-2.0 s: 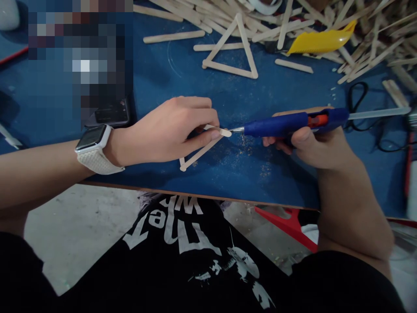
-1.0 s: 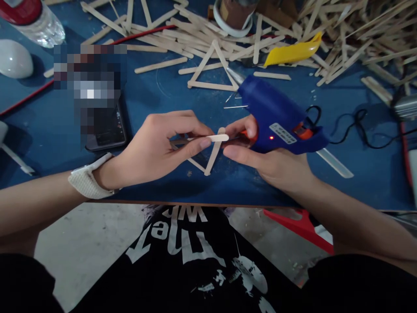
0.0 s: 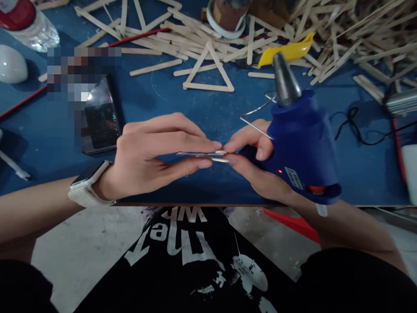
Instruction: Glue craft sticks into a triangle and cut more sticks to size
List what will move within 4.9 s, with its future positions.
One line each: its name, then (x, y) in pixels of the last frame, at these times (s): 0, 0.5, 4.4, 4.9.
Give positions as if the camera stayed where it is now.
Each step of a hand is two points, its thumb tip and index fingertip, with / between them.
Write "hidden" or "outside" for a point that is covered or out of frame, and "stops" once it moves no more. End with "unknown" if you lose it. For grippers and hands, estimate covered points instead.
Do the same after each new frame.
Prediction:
blue hot glue gun: (300, 143) (298, 156) hidden (274, 176)
craft stick triangle: (205, 156) (212, 159) stops
left hand: (214, 167)/(226, 158) (211, 164)/(220, 166) (215, 177)/(211, 177) (270, 197)/(248, 175)
right hand: (222, 157)/(234, 151) (218, 172)/(250, 170) unknown

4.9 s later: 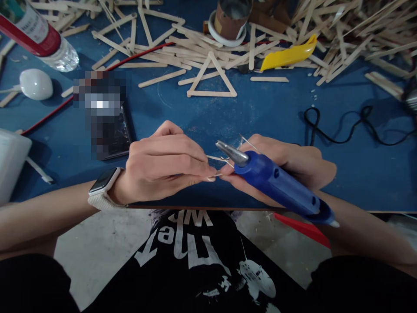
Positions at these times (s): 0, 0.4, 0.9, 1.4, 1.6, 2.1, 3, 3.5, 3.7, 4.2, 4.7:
blue hot glue gun: (277, 181) (277, 180) (277, 178) (297, 137) (306, 119) (280, 120) (288, 126) (275, 133) (266, 135) (311, 75) (299, 99)
craft stick triangle: (214, 167) (214, 167) (214, 167) (218, 163) (224, 156) (218, 150) (208, 141) (210, 136) (207, 133) (208, 136) (209, 145)
left hand: (271, 201)/(250, 180) (286, 207)/(259, 182) (237, 186)/(224, 176) (218, 167)/(221, 160) (217, 156)/(220, 155) (206, 147)/(210, 149) (201, 135)/(203, 140) (204, 129)/(199, 132) (204, 128)/(197, 130) (201, 131)/(198, 134) (203, 139)/(196, 136)

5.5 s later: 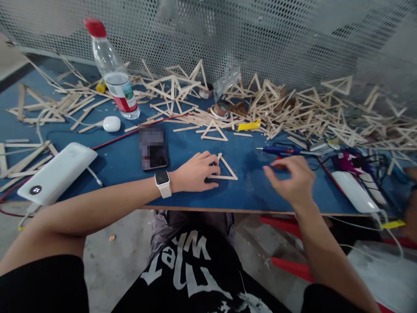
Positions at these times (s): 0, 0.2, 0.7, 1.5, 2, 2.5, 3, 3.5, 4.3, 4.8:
craft stick triangle: (222, 170) (224, 171) (224, 159) (221, 154) (220, 149) (221, 143) (219, 139) (213, 138) (181, 134) (181, 134)
craft stick triangle: (214, 133) (214, 133) (222, 146) (224, 148) (221, 145) (219, 142) (218, 137) (212, 137) (182, 132) (182, 132)
left hand: (217, 182)/(215, 178) (216, 177)/(211, 179) (215, 164)/(211, 167) (212, 161)/(210, 163) (209, 157)/(209, 158) (214, 174)/(218, 177) (217, 187)/(219, 190) (218, 190)/(215, 193) stops
right hand: (265, 165)/(273, 166) (224, 146)/(220, 140) (222, 144)/(227, 149) (222, 142)/(222, 142) (223, 143)/(219, 140) (222, 139)/(224, 137) (224, 136)/(226, 131) (215, 136)/(218, 131) (206, 132)/(204, 134) (208, 128)/(208, 130)

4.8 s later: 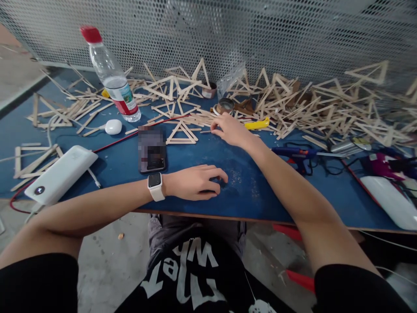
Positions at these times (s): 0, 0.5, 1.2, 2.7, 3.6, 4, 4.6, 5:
small bunch of craft sticks: hidden hidden (217, 115) (229, 169) (222, 170) stops
left hand: (217, 193)/(215, 196) (217, 193)/(215, 196) (217, 193)/(214, 195) (214, 175)/(219, 176) (209, 168)/(217, 171) (210, 171)/(216, 166) (212, 169)/(218, 170) (211, 168)/(216, 170)
right hand: (210, 129)/(210, 131) (215, 113)/(212, 112) (213, 114)/(213, 117) (288, 158)/(298, 161) unknown

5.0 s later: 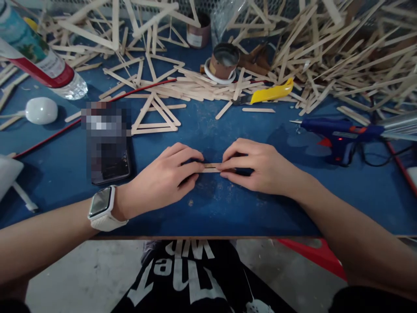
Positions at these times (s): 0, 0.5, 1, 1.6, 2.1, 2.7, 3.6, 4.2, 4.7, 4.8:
small bunch of craft sticks: (210, 168) (212, 170) (214, 168) (212, 174) (210, 182) (210, 182) (214, 182) (212, 182) stops
left hand: (197, 170)/(205, 171) (196, 167)/(206, 167) (197, 169)/(204, 172) (197, 173)/(199, 178) (193, 180)/(194, 186) (193, 180)/(195, 187) (193, 180)/(194, 186) stops
right hand: (221, 169)/(217, 173) (227, 170)/(223, 171) (229, 169)/(224, 174) (226, 178)/(224, 182) (223, 186)/(224, 191) (223, 186)/(221, 189) (233, 183)/(227, 185) (228, 184)/(225, 186) stops

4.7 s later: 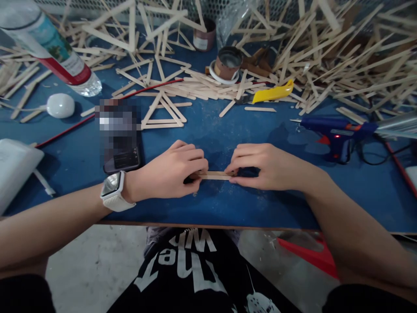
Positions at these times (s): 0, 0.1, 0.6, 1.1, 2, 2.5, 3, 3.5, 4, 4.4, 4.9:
yellow utility knife: (272, 93) (272, 93) (272, 93) (272, 93) (272, 93) (262, 99) (303, 96) (261, 134) (250, 131) (250, 132) (255, 131)
left hand: (197, 173)/(196, 179) (197, 173)/(196, 179) (194, 171)/(194, 176) (200, 169)/(205, 176) (206, 174)/(213, 177) (206, 174)/(217, 177) (205, 172)/(217, 176) (205, 173)/(215, 179) stops
right hand: (228, 176)/(226, 179) (229, 176)/(225, 178) (221, 173)/(219, 175) (220, 172)/(218, 174) (226, 155)/(222, 153) (241, 102)/(240, 104) (332, 79)/(280, 68) (254, 138)/(238, 138) (217, 150)/(233, 158) (214, 153)/(225, 159) (214, 150)/(230, 155)

